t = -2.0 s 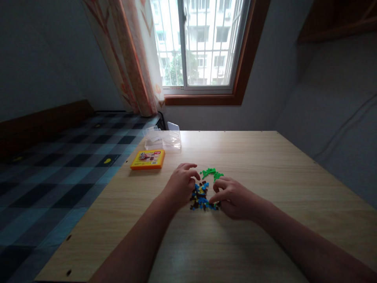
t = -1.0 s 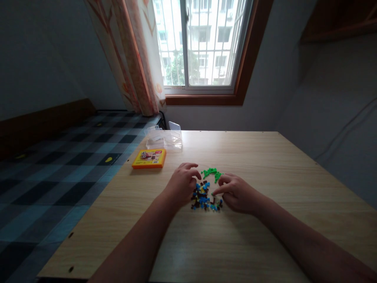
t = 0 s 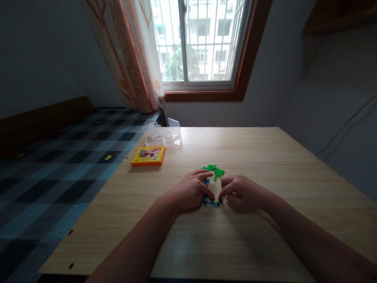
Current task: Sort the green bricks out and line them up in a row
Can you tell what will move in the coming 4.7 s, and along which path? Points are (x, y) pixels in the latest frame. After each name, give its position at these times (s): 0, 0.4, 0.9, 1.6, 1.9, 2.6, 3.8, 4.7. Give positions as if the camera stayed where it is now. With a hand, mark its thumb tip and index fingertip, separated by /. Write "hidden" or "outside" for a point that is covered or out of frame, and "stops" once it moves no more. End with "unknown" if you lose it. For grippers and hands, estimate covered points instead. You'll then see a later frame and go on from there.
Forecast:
small green brick: (218, 204) (218, 204) (218, 178) (221, 177) (221, 178) hidden hidden hidden
left hand: (201, 193)/(217, 199) (200, 194)/(217, 202) (201, 194)/(218, 203) (194, 172)/(205, 163) (195, 176)/(204, 176) (201, 183)/(207, 185) (203, 180)/(206, 184) (206, 175)/(210, 183)
right hand: (231, 196)/(219, 204) (231, 199)/(218, 207) (228, 182)/(218, 181) (228, 179)/(220, 180) (232, 195)/(220, 195) (224, 185)/(225, 187) (228, 165)/(228, 169) (230, 162)/(229, 167)

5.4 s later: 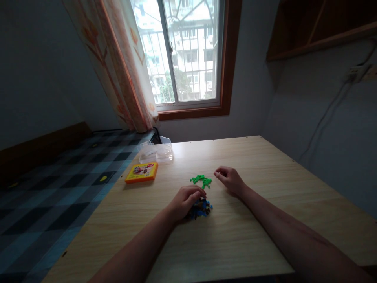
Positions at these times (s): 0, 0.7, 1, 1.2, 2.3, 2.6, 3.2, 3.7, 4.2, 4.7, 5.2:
pile of blue, brown and yellow bricks: (200, 209) (203, 210) (205, 210) (198, 210) (193, 217) (192, 217) (195, 218) (195, 221) (195, 213) stops
left hand: (202, 192)/(207, 200) (213, 207)/(216, 211) (207, 198)/(211, 205) (169, 172)/(179, 175) (171, 162)/(177, 171) (169, 161)/(176, 171) (168, 162)/(175, 171) (169, 161)/(175, 170) (172, 161)/(178, 170) (178, 163)/(181, 174) (182, 161)/(182, 170)
right hand: (215, 173)/(216, 177) (214, 174)/(215, 177) (215, 174)/(216, 178) (212, 179)/(212, 183) (187, 231)/(177, 211) (183, 234)/(176, 215) (190, 234)/(179, 212) (189, 232)/(182, 226) (197, 192)/(192, 189) (209, 170)/(209, 171) (199, 175)/(200, 175)

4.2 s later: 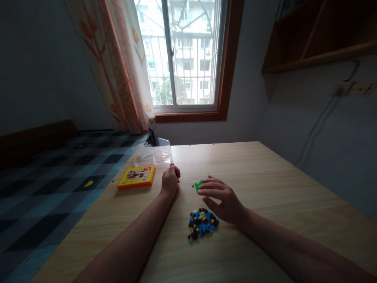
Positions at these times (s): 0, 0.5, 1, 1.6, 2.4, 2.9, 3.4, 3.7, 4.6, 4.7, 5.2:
small green brick: hidden hidden hidden hidden hidden (201, 152) (194, 145) stops
left hand: (173, 164)/(179, 175) (179, 167)/(182, 178) (183, 165)/(183, 175) (191, 175)/(191, 180) (187, 182)/(195, 184) (189, 183)/(199, 182) (185, 177)/(192, 178) (186, 180)/(196, 182) (181, 175)/(190, 175) stops
right hand: (204, 199)/(198, 196) (213, 175)/(212, 176) (203, 180)/(203, 180) (204, 186)/(201, 185) (204, 180)/(198, 180) (208, 174)/(203, 179) (211, 176)/(208, 183) (212, 177)/(209, 184) (210, 183)/(204, 183) stops

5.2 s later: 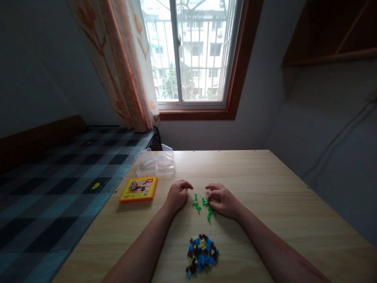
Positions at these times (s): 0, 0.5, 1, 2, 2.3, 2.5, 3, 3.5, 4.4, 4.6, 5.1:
small green brick: (196, 197) (196, 197) (194, 199) (194, 193) (194, 191) (194, 189) stops
small green brick: hidden hidden (207, 199) (202, 185) (202, 188) (202, 190) (200, 189) (199, 189) stops
left hand: (185, 190)/(192, 190) (185, 192)/(194, 192) (190, 194)/(198, 197) (194, 190)/(197, 191) (195, 191)/(197, 192) (195, 191)/(198, 193) (195, 191)/(196, 190) (194, 190)/(196, 188) stops
right hand: (211, 202)/(208, 204) (211, 202)/(208, 202) (210, 203)/(208, 204) (205, 185)/(200, 185) (205, 188)/(200, 190) (206, 191)/(201, 192) (203, 191)/(199, 192) (204, 190)/(199, 192) (202, 189)/(197, 188) stops

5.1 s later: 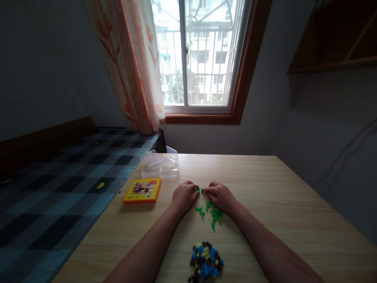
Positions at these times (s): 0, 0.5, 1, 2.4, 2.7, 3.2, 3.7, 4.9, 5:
small green brick: hidden hidden (220, 207) (222, 205) (222, 205) (222, 203) (208, 192) stops
right hand: (206, 193)/(201, 191) (210, 188)/(206, 187) (222, 208)/(223, 204) (225, 206)/(225, 208) (225, 205)/(224, 206) (225, 203)/(223, 205) (209, 192)/(208, 193) (210, 191)/(205, 191) (211, 190)/(206, 189)

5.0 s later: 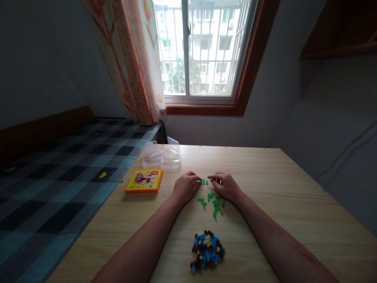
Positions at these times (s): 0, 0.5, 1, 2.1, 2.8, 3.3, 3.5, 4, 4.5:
small green brick: hidden hidden (202, 199) (202, 199) (202, 199) (202, 199) (203, 198) (211, 186) (213, 184)
left hand: (200, 182)/(201, 182) (200, 183)/(202, 183) (199, 181)/(200, 180) (200, 182)/(201, 182) (199, 180)/(200, 180) (194, 174)/(196, 177) (194, 174)/(195, 173) (194, 174)/(193, 169) (194, 175)/(194, 170)
right hand: (212, 181)/(207, 180) (213, 182)/(207, 181) (212, 185)/(207, 185) (211, 185)/(205, 184) (212, 184)/(206, 183) (210, 194)/(202, 196) (209, 198)/(203, 201) (216, 185)/(212, 187) (215, 182)/(210, 181)

